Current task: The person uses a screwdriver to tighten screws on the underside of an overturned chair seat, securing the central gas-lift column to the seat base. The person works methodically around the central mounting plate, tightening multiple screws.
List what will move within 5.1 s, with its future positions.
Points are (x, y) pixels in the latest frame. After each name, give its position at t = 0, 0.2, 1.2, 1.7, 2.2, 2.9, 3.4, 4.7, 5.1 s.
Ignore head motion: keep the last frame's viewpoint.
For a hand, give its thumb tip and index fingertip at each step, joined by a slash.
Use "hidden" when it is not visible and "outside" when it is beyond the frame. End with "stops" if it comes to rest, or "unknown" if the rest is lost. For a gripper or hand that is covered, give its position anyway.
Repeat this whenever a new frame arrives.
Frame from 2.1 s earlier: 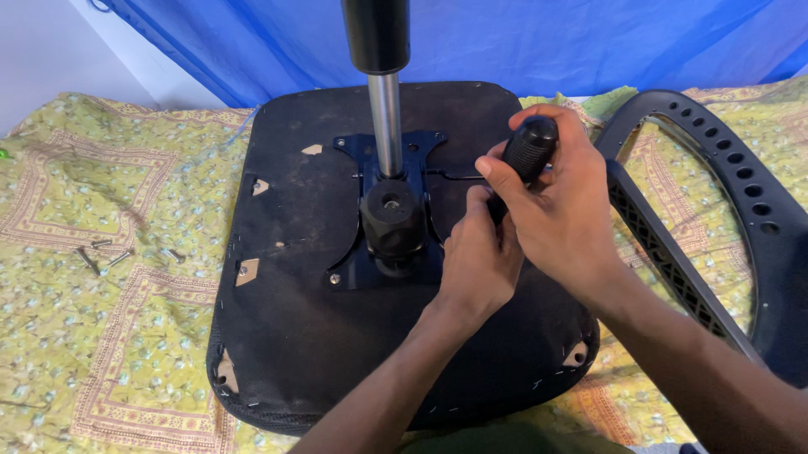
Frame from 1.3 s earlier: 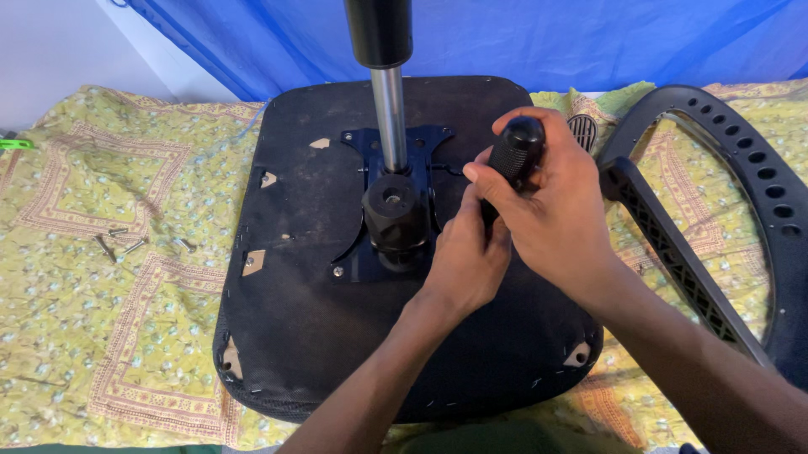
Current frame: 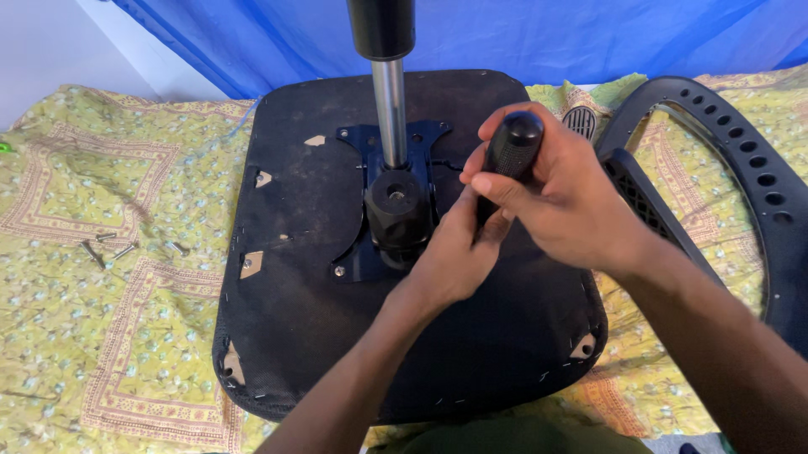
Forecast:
left hand: (515, 204)/(506, 185) (506, 212)/(486, 186) (514, 208)/(495, 171) (515, 215)/(483, 182) (515, 210)/(509, 212) (521, 211)/(517, 208) (511, 211)/(490, 186) (513, 206)/(504, 214) (509, 211)/(485, 193)
right hand: (483, 180)/(484, 141) (476, 176)/(494, 133) (478, 163)/(503, 132) (467, 157)/(490, 132) (490, 176)/(481, 138) (499, 179)/(486, 127) (480, 173)/(510, 115) (483, 170)/(471, 130) (462, 179)/(495, 129)

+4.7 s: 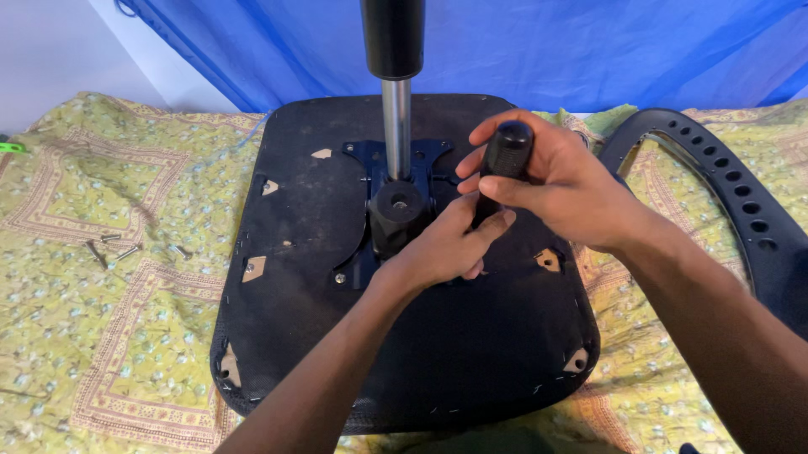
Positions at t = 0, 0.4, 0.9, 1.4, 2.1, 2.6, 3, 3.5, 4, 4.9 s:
black-handled screwdriver: (500, 168) (498, 177) (518, 170) (516, 173) (516, 167) (502, 167) (508, 171) (508, 172) (497, 167) (511, 166)
left hand: (512, 219)/(504, 227) (508, 223)/(486, 206) (522, 213)/(512, 209) (524, 219)/(517, 223) (523, 212)/(517, 217) (512, 210)/(487, 191) (520, 221)/(512, 222) (516, 208)/(496, 189) (505, 211)/(479, 185) (521, 218)/(493, 199)
right hand: (486, 183)/(476, 145) (466, 191)/(498, 145) (489, 179)/(503, 150) (481, 186)/(488, 157) (482, 180)/(490, 146) (469, 177)/(494, 133) (495, 189)/(484, 159) (478, 178)/(498, 140) (465, 180)/(482, 142) (477, 169)/(510, 130)

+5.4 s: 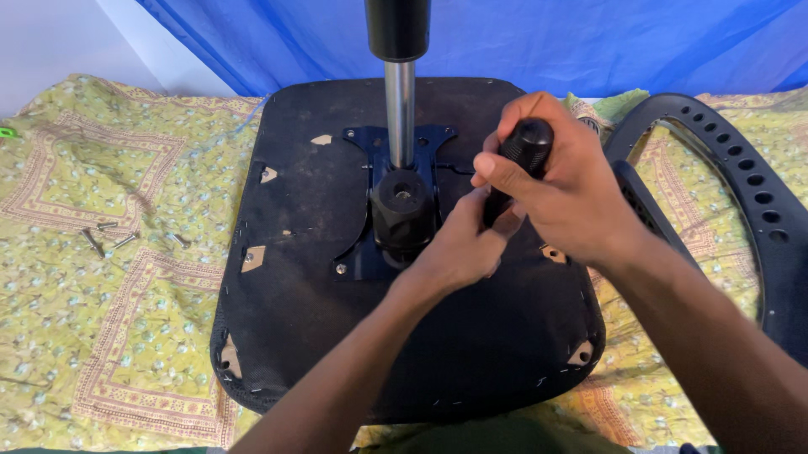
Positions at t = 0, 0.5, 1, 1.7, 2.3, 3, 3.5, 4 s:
black-handled screwdriver: (518, 159) (519, 166) (520, 161) (513, 164) (519, 158) (513, 171) (507, 176) (509, 164)
left hand: (527, 207)/(521, 215) (530, 211)/(522, 217) (513, 213)/(500, 203) (515, 213)/(494, 193) (527, 203)/(511, 212) (527, 204)/(506, 212) (532, 223)/(501, 238) (519, 208)/(493, 205)
right hand: (482, 163)/(503, 143) (493, 175)/(491, 156) (486, 156)/(514, 126) (488, 179)/(512, 135) (488, 158)/(496, 140) (476, 142)/(486, 168) (467, 190)/(471, 203) (472, 135)/(477, 165)

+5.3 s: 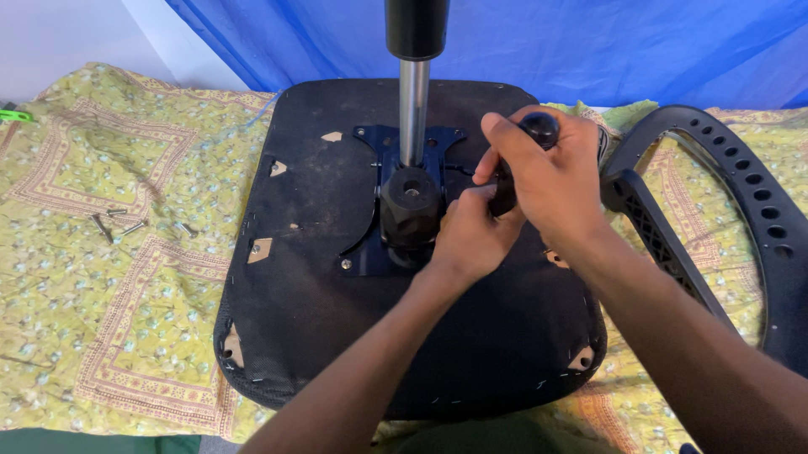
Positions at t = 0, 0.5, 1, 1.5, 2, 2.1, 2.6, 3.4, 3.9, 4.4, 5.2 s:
left hand: (533, 200)/(516, 204) (524, 211)/(514, 232) (526, 200)/(512, 201) (520, 190)/(512, 213) (526, 202)/(510, 203) (540, 209)/(523, 210) (526, 204)/(516, 184) (536, 211)/(530, 197) (520, 207)/(497, 185) (535, 208)/(529, 209) (517, 211)/(513, 201)
right hand: (491, 121)/(493, 151) (494, 169)/(486, 116) (495, 156)/(530, 106) (496, 164)/(506, 108) (491, 161)/(500, 112) (505, 168)/(493, 119) (491, 161)/(512, 127) (490, 166)/(508, 138) (485, 175)/(509, 129) (499, 185)/(495, 143) (497, 179)/(498, 129)

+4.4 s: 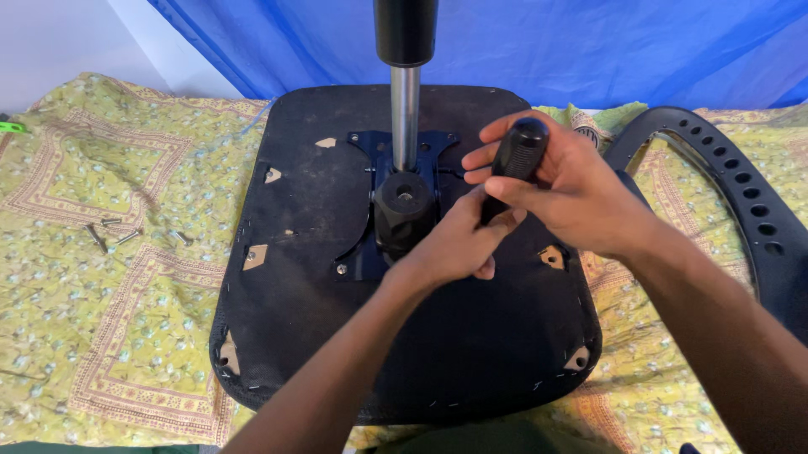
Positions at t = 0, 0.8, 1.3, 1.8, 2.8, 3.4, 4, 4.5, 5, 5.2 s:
left hand: (526, 207)/(520, 208) (509, 210)/(504, 201) (518, 205)/(506, 203) (515, 216)/(490, 195) (518, 211)/(503, 190) (509, 211)/(486, 204) (515, 212)/(491, 193) (511, 206)/(506, 201) (505, 208)/(493, 201) (516, 222)/(490, 239)
right hand: (490, 185)/(485, 143) (488, 178)/(488, 129) (477, 174)/(503, 123) (480, 168)/(507, 136) (485, 186)/(508, 138) (472, 183)/(500, 149) (479, 173)/(505, 140) (497, 184)/(486, 133) (480, 181)/(524, 134) (493, 196)/(472, 143)

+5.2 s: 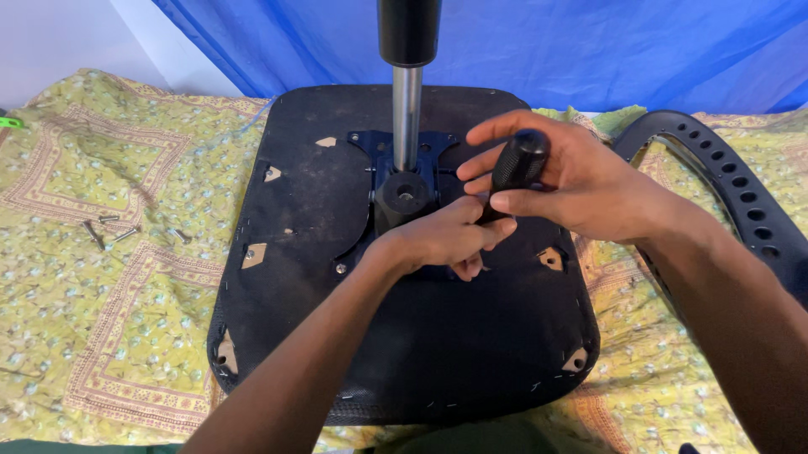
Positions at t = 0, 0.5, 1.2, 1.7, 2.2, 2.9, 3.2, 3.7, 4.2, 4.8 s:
left hand: (516, 224)/(489, 240) (512, 214)/(498, 196) (498, 221)/(486, 211) (511, 219)/(500, 224) (527, 211)/(525, 198) (520, 211)/(502, 186) (525, 214)/(518, 209) (521, 212)/(509, 194) (506, 226)/(491, 193) (518, 223)/(519, 225)
right hand: (493, 198)/(473, 145) (472, 181)/(512, 149) (466, 186)/(491, 145) (484, 185)/(488, 148) (476, 196)/(483, 157) (476, 189)/(500, 148) (495, 187)/(497, 144) (477, 184)/(506, 140) (484, 198)/(501, 153) (491, 204)/(482, 164)

